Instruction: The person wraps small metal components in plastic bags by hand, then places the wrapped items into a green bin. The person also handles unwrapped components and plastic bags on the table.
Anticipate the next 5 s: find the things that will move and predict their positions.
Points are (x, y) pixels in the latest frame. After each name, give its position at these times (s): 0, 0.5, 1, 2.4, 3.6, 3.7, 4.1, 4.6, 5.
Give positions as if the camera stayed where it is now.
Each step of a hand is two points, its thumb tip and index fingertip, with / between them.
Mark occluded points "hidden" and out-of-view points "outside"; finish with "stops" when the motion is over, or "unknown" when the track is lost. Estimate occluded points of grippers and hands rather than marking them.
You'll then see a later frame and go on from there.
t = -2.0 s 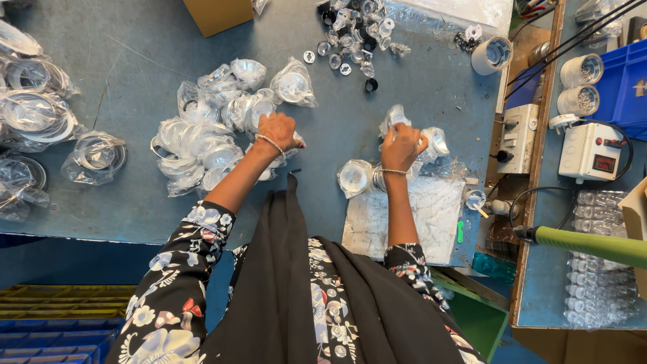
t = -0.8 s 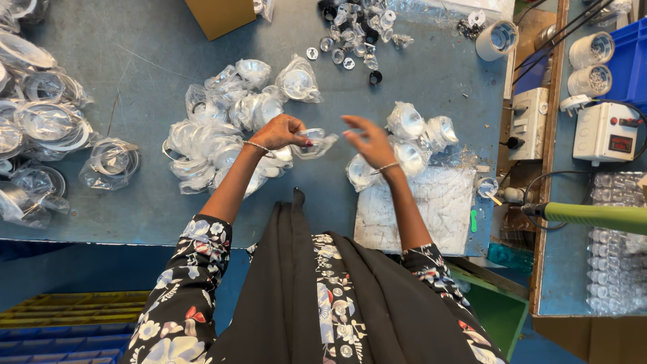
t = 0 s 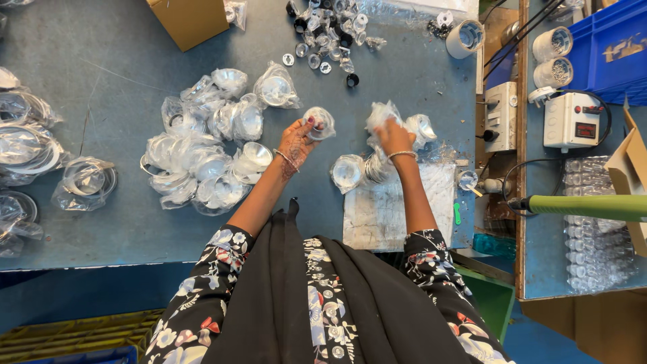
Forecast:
bagged silver reflector cup: (319, 123) (387, 116) (386, 117) (391, 123) (391, 123) (391, 123) (391, 123) hidden hidden
bagged silver reflector cup: (253, 160) (253, 160) (265, 165) (337, 148) (311, 173) (313, 174) (326, 155) (393, 122) (397, 125)
left hand: (313, 115)/(315, 118) (358, 130)/(339, 109) (272, 161)/(269, 153) (330, 150)/(333, 137) (288, 171)/(294, 161) (294, 179)/(298, 163) (318, 152)/(321, 154) (254, 155)/(258, 150) (246, 192)/(241, 189)
right hand: (377, 123)/(385, 117) (399, 114)/(398, 113) (370, 122)/(371, 117) (341, 155)/(338, 147) (327, 174)/(313, 163) (335, 171)/(320, 160) (330, 169)/(331, 154) (396, 137)/(395, 125) (358, 140)/(356, 139)

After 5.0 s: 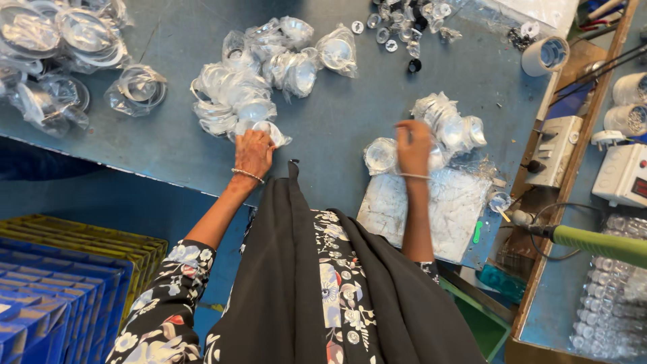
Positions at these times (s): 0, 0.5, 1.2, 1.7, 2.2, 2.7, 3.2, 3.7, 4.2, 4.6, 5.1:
bagged silver reflector cup: (264, 133) (301, 156) (343, 156) (368, 155) (387, 150) (383, 153) hidden hidden hidden hidden hidden
bagged silver reflector cup: hidden (249, 136) (249, 136) (249, 136) (249, 136) (246, 136) (382, 144) (381, 153) hidden hidden hidden
bagged silver reflector cup: hidden hidden hidden hidden hidden hidden (220, 122) (268, 154) (392, 156) (383, 152) hidden
bagged silver reflector cup: hidden hidden hidden hidden hidden hidden hidden (219, 115) (225, 118) (308, 154) (389, 156)
bagged silver reflector cup: hidden hidden hidden hidden hidden hidden hidden hidden hidden (305, 159) (320, 138)
left hand: (276, 148)/(272, 144) (294, 144)/(289, 142) (326, 139)/(327, 143) (364, 151)/(363, 147) (383, 156)/(382, 147) (216, 111)/(180, 99) (239, 147)/(227, 125) (270, 160)/(273, 158) (234, 134)/(227, 125) (298, 152)/(290, 156) (310, 125)/(315, 131)
right hand: (401, 128)/(399, 126) (323, 162)/(325, 152) (349, 155)/(352, 150) (371, 151)/(373, 140) (393, 169)/(404, 154) (239, 157)/(240, 132) (376, 156)/(380, 149) (308, 163)/(313, 146) (384, 167)/(389, 162) (318, 159)/(318, 144) (385, 172)/(389, 160)

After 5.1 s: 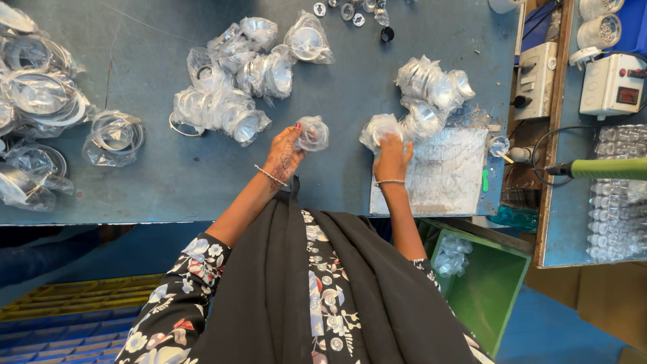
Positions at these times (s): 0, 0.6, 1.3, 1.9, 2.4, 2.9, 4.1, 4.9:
bagged silver reflector cup: (311, 133) (399, 120) hidden hidden hidden hidden hidden hidden
bagged silver reflector cup: (248, 125) (242, 116) (376, 116) (385, 129) hidden hidden hidden hidden
bagged silver reflector cup: hidden hidden (235, 115) (306, 150) (393, 123) (390, 126) hidden hidden
bagged silver reflector cup: hidden hidden hidden (218, 116) (214, 106) (237, 111) (392, 123) (392, 125)
bagged silver reflector cup: hidden hidden hidden hidden hidden (198, 104) (202, 101) (296, 151)
left hand: (298, 123)/(304, 127) (278, 123)/(246, 97) (292, 116)/(270, 97) (301, 154)/(305, 143) (230, 115)/(203, 98) (254, 113)/(243, 102) (214, 112)/(178, 81) (304, 136)/(306, 128)
right hand: (383, 149)/(383, 135) (383, 139)/(383, 133) (371, 145)/(365, 125) (318, 160)/(315, 139) (390, 144)/(390, 131) (305, 150)/(294, 129) (394, 147)/(389, 135) (299, 132)/(290, 141)

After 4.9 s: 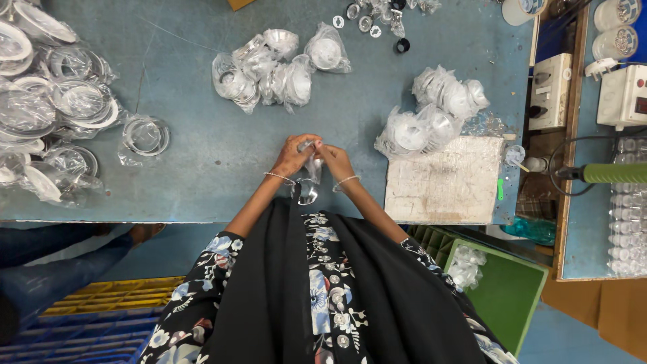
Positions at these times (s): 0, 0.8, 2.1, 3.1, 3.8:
bagged silver reflector cup: (311, 157) (315, 141) (397, 123) (415, 125) (415, 125)
stack of bagged reflector cups: (286, 82) (286, 82) (286, 82) (334, 132) (342, 141)
left hand: (320, 142)/(322, 135) (294, 124)/(318, 126) (338, 114)/(334, 109) (325, 123)/(328, 114) (311, 152)/(327, 128)
right hand: (315, 138)/(306, 147) (404, 143)/(408, 134) (392, 140)/(389, 139) (345, 142)/(341, 140) (376, 135)/(366, 129)

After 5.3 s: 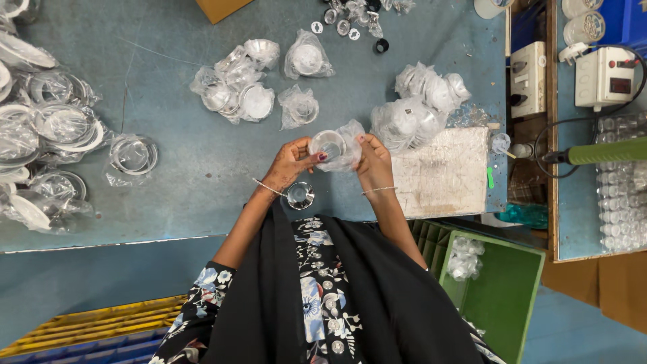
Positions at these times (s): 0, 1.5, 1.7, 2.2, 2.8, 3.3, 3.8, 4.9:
bare chrome reflector cup: (299, 195) (312, 87) (329, 93) (358, 93) (355, 107) (347, 107) (340, 107) (329, 96)
stack of bagged reflector cups: (337, 149) (344, 111) (347, 109) (347, 121) (351, 146) (347, 136) (353, 130) (347, 119)
left hand: (323, 158)/(321, 154) (317, 91)/(314, 92) (347, 82)/(341, 88) (362, 88)/(361, 87) (362, 110)/(357, 111) (359, 120)/(345, 115) (361, 155)/(359, 108) (350, 140)/(350, 103)
right hand: (361, 139)/(354, 140) (336, 122)/(348, 111) (340, 118)/(354, 106) (337, 128)/(343, 119) (343, 187)/(380, 156) (347, 156)/(381, 138) (358, 151)/(392, 134) (359, 155)/(367, 132)

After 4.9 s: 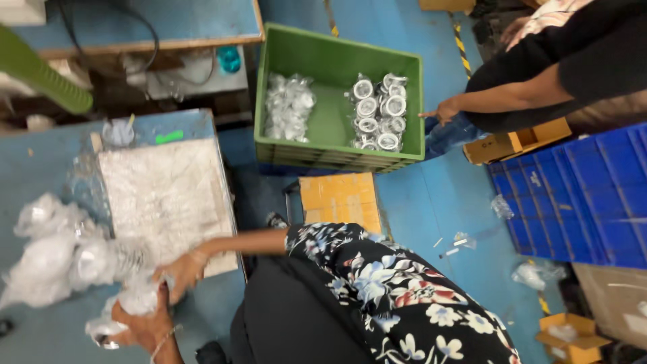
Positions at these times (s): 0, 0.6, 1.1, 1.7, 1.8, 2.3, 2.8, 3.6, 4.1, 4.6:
stack of bagged reflector cups: (136, 298) (139, 297) (132, 303) (127, 311) (127, 311) (130, 314) (131, 314) (138, 303) stops
left hand: (165, 285)/(114, 300) (163, 286)/(114, 302) (161, 291)/(109, 305) (150, 308)/(88, 313) (152, 309)/(89, 314) (157, 318)/(95, 320) (161, 315)/(100, 321) (151, 350)/outside outside outside/(147, 361)
right hand: (167, 312)/(139, 296) (181, 279)/(146, 269) (170, 318)/(118, 292) (157, 325)/(113, 286) (148, 335)/(100, 287) (162, 325)/(115, 286) (154, 333)/(105, 288) (168, 283)/(133, 274) outside outside

